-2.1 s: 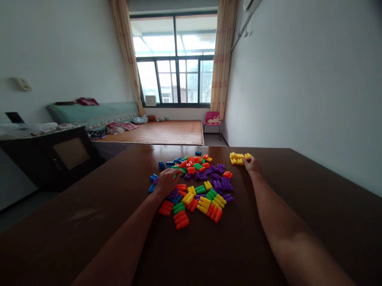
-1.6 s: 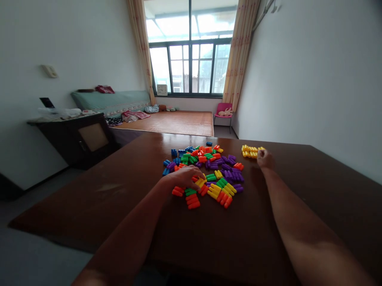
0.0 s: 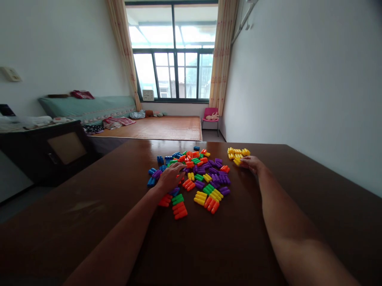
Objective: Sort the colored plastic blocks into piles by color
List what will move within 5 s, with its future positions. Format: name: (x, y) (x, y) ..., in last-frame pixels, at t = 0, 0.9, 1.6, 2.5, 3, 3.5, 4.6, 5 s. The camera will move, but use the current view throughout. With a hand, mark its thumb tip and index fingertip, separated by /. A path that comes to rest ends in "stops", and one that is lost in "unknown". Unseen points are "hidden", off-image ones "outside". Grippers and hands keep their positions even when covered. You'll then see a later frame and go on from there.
yellow plastic block: (238, 160) (232, 155) hidden hidden (233, 156) stops
small yellow plastic block: (191, 176) (191, 176) (191, 176) (208, 154) (250, 160) (247, 152) hidden hidden
small yellow plastic block: (207, 178) (207, 178) (207, 178) (207, 178) (207, 178) (207, 178) (250, 148) (247, 157)
yellow plastic block: (200, 198) (200, 198) (200, 198) (200, 198) (200, 198) (200, 198) (194, 182) (193, 180)
left hand: (183, 173)/(188, 167) (182, 173)/(187, 170) (181, 171)/(185, 171) (180, 173)/(184, 174) (180, 173)/(184, 173) (196, 182)/(200, 181) (191, 188)/(194, 177) (191, 186)/(193, 174)
right hand: (239, 159)/(243, 158) (234, 151)/(236, 153) (230, 153)/(230, 152) (211, 154)/(213, 153) (252, 155)/(254, 155) (244, 149)/(244, 150) (248, 147)/(252, 149) (249, 155)/(252, 157)

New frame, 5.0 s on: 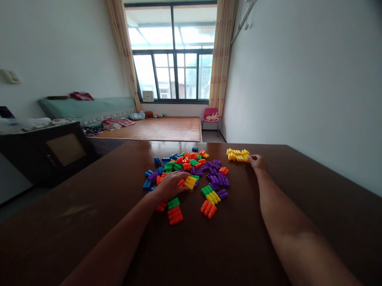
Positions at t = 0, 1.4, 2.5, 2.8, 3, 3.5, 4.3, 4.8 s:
yellow plastic block: (190, 183) hidden (245, 160) (245, 160) (245, 160) (245, 160) hidden hidden
left hand: (188, 188)/(191, 176) (179, 176)/(184, 172) (171, 173)/(174, 170) (167, 173)/(166, 169) (172, 175)/(175, 171) (166, 173)/(172, 170) (167, 172)/(172, 168) (165, 171)/(169, 170)

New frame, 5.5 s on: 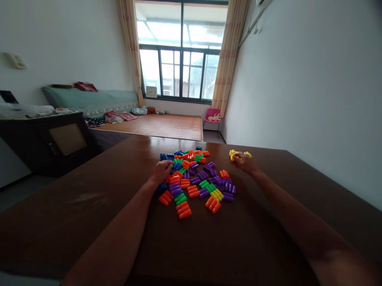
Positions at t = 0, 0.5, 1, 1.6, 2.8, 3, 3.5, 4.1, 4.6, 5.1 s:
small orange plastic block: (224, 174) (224, 174) (224, 174) (224, 174) (224, 174) (224, 174) (224, 174) (224, 174) (212, 168) (241, 167)
yellow three-prong plastic block: (217, 195) (203, 192) stops
right hand: (235, 158)/(235, 157) (198, 173)/(202, 165) (234, 158)/(253, 153) (230, 158)/(246, 150) (234, 156)/(248, 149) (244, 157)/(256, 153) (235, 176)/(237, 172) (237, 175)/(237, 175) (215, 168)/(219, 168) (240, 164)/(245, 168)

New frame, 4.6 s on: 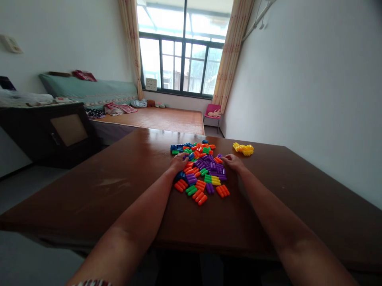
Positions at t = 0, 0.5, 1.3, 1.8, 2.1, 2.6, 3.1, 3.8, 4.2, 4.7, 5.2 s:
small orange plastic block: (218, 160) (244, 159) (239, 158) stops
orange plastic block: hidden hidden (196, 154) (196, 154) (196, 154) (196, 154) (197, 154) (235, 160) (243, 158) (249, 153) (239, 155)
right hand: (222, 159)/(224, 159) (244, 157)/(248, 160) (245, 155)/(244, 158) (247, 157)/(243, 155) (244, 153)/(242, 151) (225, 151)/(222, 151) (196, 153)/(196, 150) (234, 160)/(233, 156) (242, 153)/(244, 152) (242, 154)/(246, 151) (235, 158)/(237, 151)

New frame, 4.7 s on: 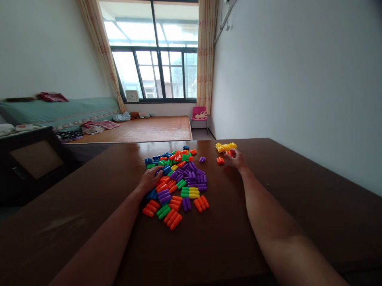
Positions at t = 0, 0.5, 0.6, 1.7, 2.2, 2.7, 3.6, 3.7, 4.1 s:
orange plastic block: (232, 153) (221, 157) stops
orange plastic block: hidden hidden hidden (174, 188) (174, 188) (166, 190) (228, 160) stops
left hand: (162, 171)/(164, 168) (162, 172)/(164, 168) (162, 172)/(164, 168) (164, 173)/(168, 172) (167, 179)/(170, 178) (165, 177)/(167, 177) stops
right hand: (224, 155)/(228, 152) (217, 162)/(220, 153) (219, 162)/(219, 154) (197, 167)/(194, 165) (183, 176)/(180, 175) (168, 194)/(158, 190) (229, 157)/(232, 160) (229, 157)/(232, 160) (228, 152)/(229, 152)

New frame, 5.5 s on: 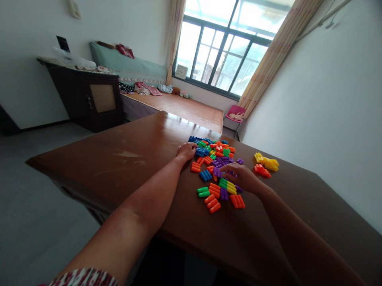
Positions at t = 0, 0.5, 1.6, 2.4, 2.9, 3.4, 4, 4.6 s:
orange plastic block: (219, 147) (220, 146) (278, 182) (276, 170) (275, 171) stops
orange plastic block: hidden hidden (219, 157) (219, 157) (219, 157) (221, 157) (224, 160) (229, 158)
left hand: (195, 148)/(198, 148) (195, 148)/(198, 149) (198, 146)/(201, 146) (197, 148)/(199, 148) (207, 146)/(210, 146) (221, 158)/(223, 151) (223, 161)/(226, 156) (230, 158)/(230, 152)
right hand: (224, 174)/(220, 172) (220, 143)/(220, 143) (279, 177)/(284, 183) (274, 172)/(276, 170) (263, 162)/(262, 156) (241, 165)/(238, 160) (232, 166)/(229, 163) (240, 159)/(234, 156)

